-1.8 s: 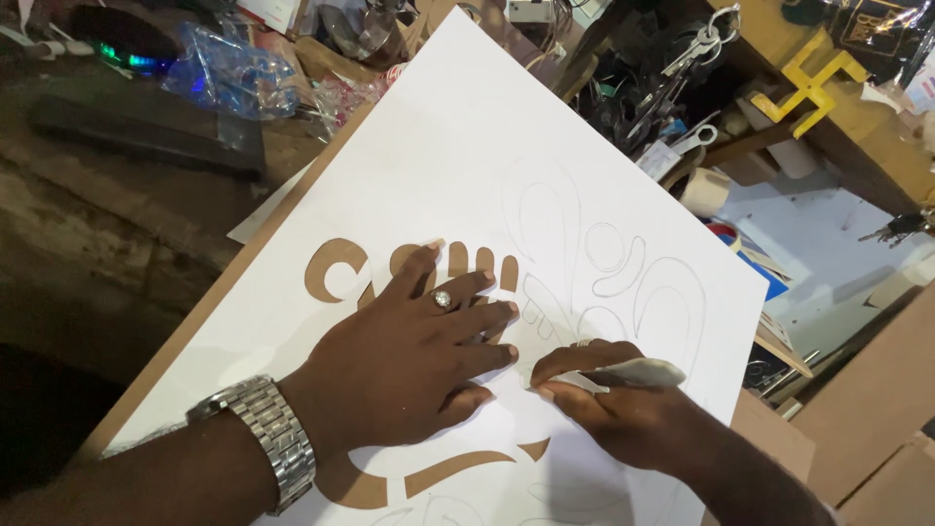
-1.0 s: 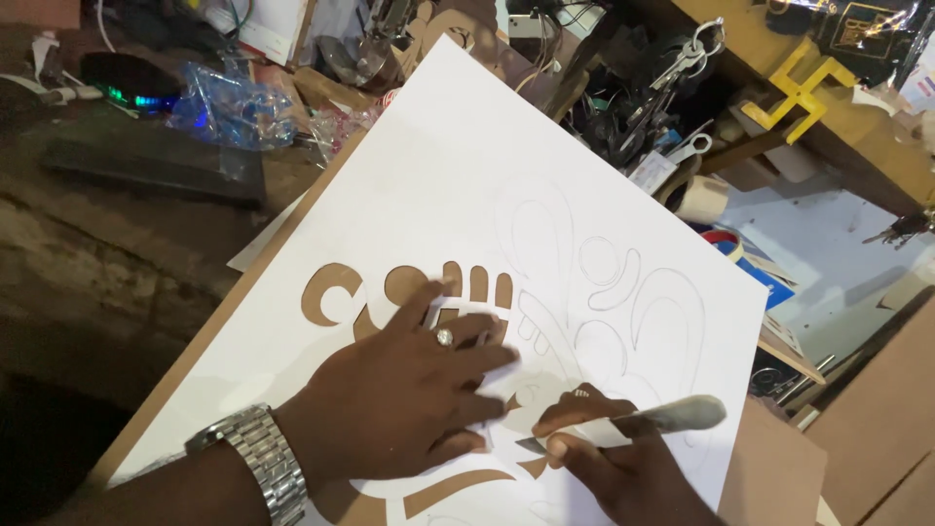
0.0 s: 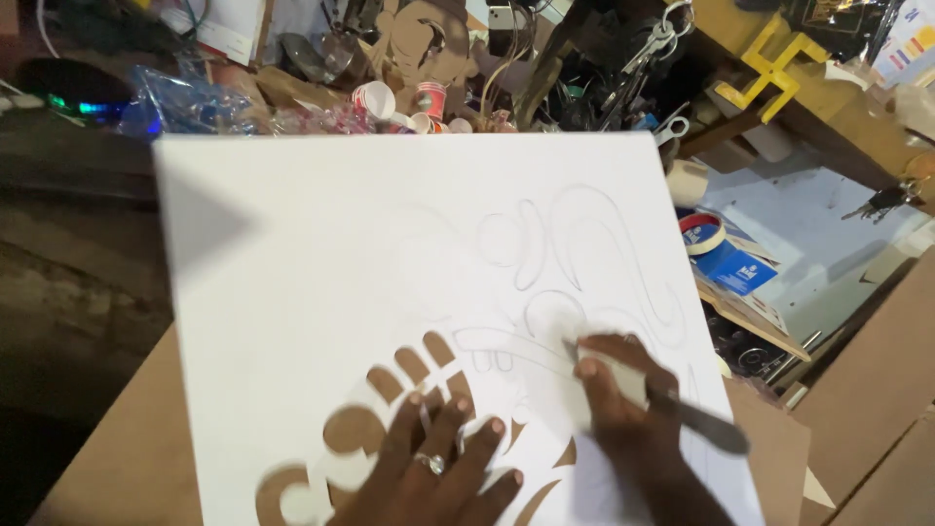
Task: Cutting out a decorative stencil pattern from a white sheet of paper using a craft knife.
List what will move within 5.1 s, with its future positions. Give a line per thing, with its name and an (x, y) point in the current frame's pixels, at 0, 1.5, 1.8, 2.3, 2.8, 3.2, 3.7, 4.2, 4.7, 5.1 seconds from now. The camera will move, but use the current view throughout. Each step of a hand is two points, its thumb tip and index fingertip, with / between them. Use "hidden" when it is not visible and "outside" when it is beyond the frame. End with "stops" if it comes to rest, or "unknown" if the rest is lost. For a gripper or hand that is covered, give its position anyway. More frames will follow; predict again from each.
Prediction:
white paper stencil sheet: (446, 373) (423, 361) (424, 361) (428, 363) (428, 380) (414, 382) stops
craft knife with taped grip: (657, 397) (629, 398) (628, 406) (628, 410) (663, 454) (635, 456) (631, 452) (627, 446) (621, 448) (615, 458)
left hand: (491, 519)/(506, 477) outside/(509, 443) outside/(508, 443) outside/(512, 443) (516, 517)/(517, 443) (497, 474)/(512, 436) (496, 482)/(499, 445) outside/(499, 449) (513, 513)/(494, 448) outside/(491, 448)
right hand: (587, 362)/(586, 345) (553, 389)/(552, 403) (553, 405)/(556, 408) (561, 424)/(570, 431) (588, 414)/(585, 406) (563, 415)/(561, 416) (562, 414)/(554, 419) (563, 414)/(550, 423) (553, 418)/(545, 427) (544, 423)/(540, 436)

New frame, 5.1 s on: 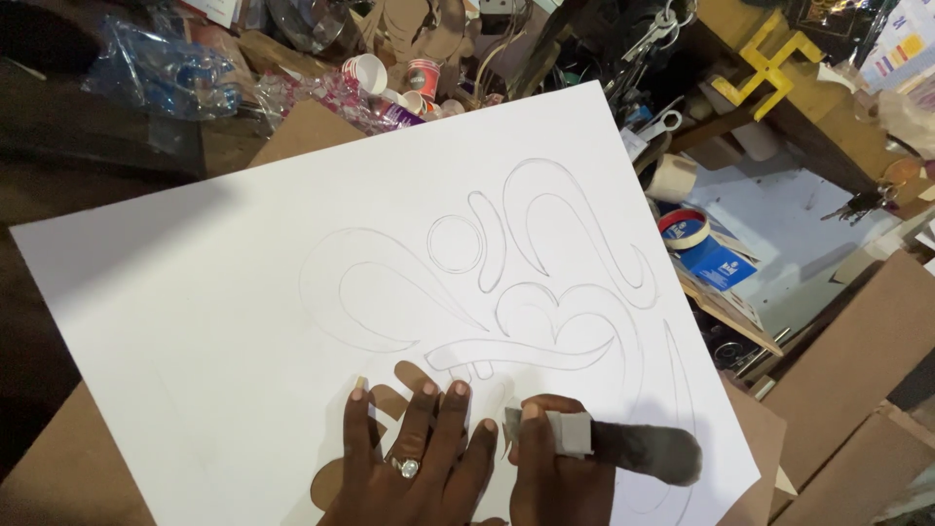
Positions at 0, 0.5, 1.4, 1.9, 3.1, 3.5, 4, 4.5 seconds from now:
white paper stencil sheet: (394, 365) (402, 369) (406, 389) (403, 392) (401, 397) (399, 397) (401, 390) (410, 383)
craft knife with taped grip: (600, 440) (629, 394) (619, 464) (614, 462) (602, 458) (597, 463) stops
left hand: (508, 511)/(478, 429) (508, 491)/(475, 418) (491, 491)/(485, 425) (489, 496)/(481, 423) (492, 514)/(476, 420) (496, 522)/(476, 420) (486, 501)/(475, 419) (498, 483)/(481, 404)
right hand: (531, 404)/(526, 417) (571, 350)/(570, 347) (552, 425)/(549, 423) (549, 420)/(544, 421) (529, 420)/(525, 425) (523, 425)/(521, 433) (518, 432)/(522, 431) (529, 435)/(532, 427)

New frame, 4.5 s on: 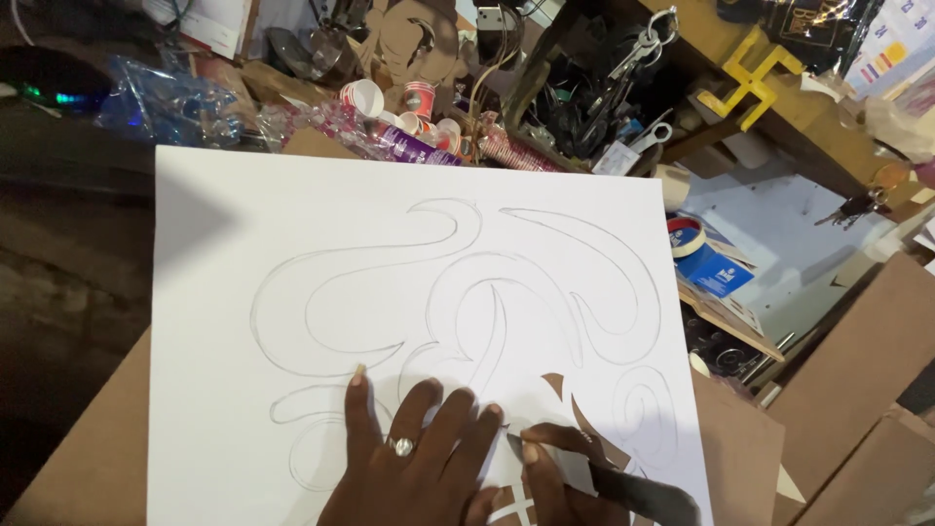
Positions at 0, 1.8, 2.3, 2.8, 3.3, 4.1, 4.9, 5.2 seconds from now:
white paper stencil sheet: (416, 397) (452, 378) (455, 378) (452, 378) (450, 380) stops
craft knife with taped grip: (600, 478) (621, 498) (605, 429) (604, 422) (600, 417) (594, 425) (591, 437) (590, 442)
left hand: (503, 492)/(486, 416) (449, 489)/(492, 414) (453, 482)/(488, 409) (449, 478)/(484, 410) (450, 473)/(484, 407) (449, 469)/(484, 398) (446, 462)/(476, 394) (446, 462)/(478, 392)
right hand: (533, 447)/(536, 439) (550, 480)/(547, 475) (541, 397)/(536, 402) (539, 395)/(536, 402) (536, 401)/(527, 404) (527, 411)/(524, 418) (528, 437)/(523, 425) (531, 445)/(528, 435)

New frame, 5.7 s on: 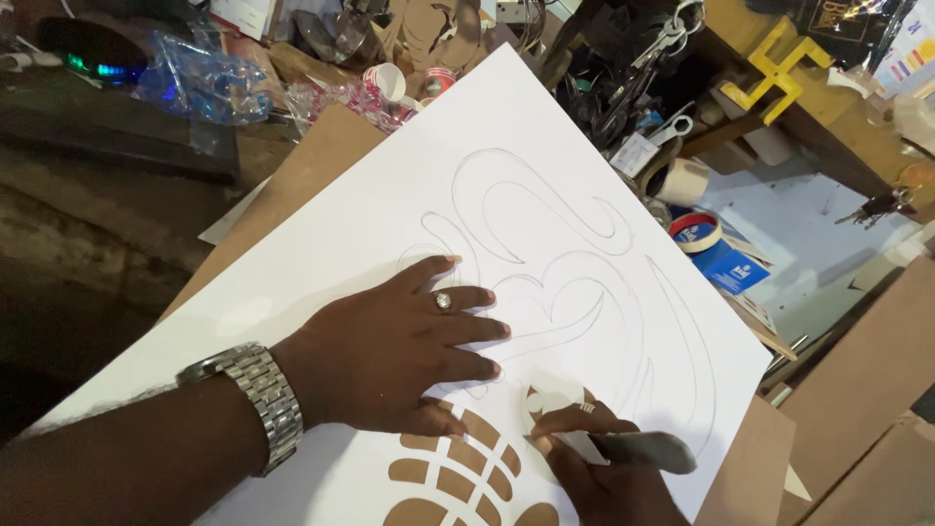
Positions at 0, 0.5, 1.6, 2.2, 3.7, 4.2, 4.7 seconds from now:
craft knife with taped grip: (606, 446) (607, 444) (598, 374) (589, 363) (609, 390) (604, 399) (602, 413)
right hand: (539, 438)/(538, 432) (543, 443)/(549, 443) (538, 387)/(536, 383) (536, 377)/(533, 380) (544, 385)/(543, 392) (539, 394)/(543, 402) (535, 405)/(542, 418)

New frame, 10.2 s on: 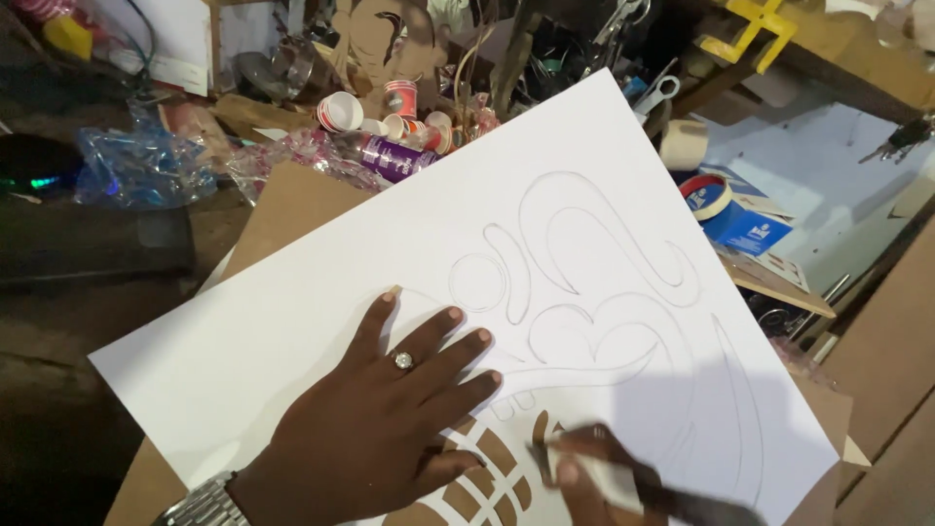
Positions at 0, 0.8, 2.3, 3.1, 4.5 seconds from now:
white paper stencil sheet: (482, 387) (482, 388) (517, 412) (509, 407) (507, 411)
craft knife with taped grip: (646, 492) (647, 478) (683, 393) (638, 465) (635, 450)
left hand: (470, 466)/(491, 380) (477, 456)/(488, 370) (500, 508)/(492, 464) outside/(487, 463) outside/(486, 465)
right hand: (572, 494)/(564, 479) (561, 436)/(555, 418) (608, 365)/(606, 358) (567, 423)/(566, 421) (559, 425)/(557, 426)

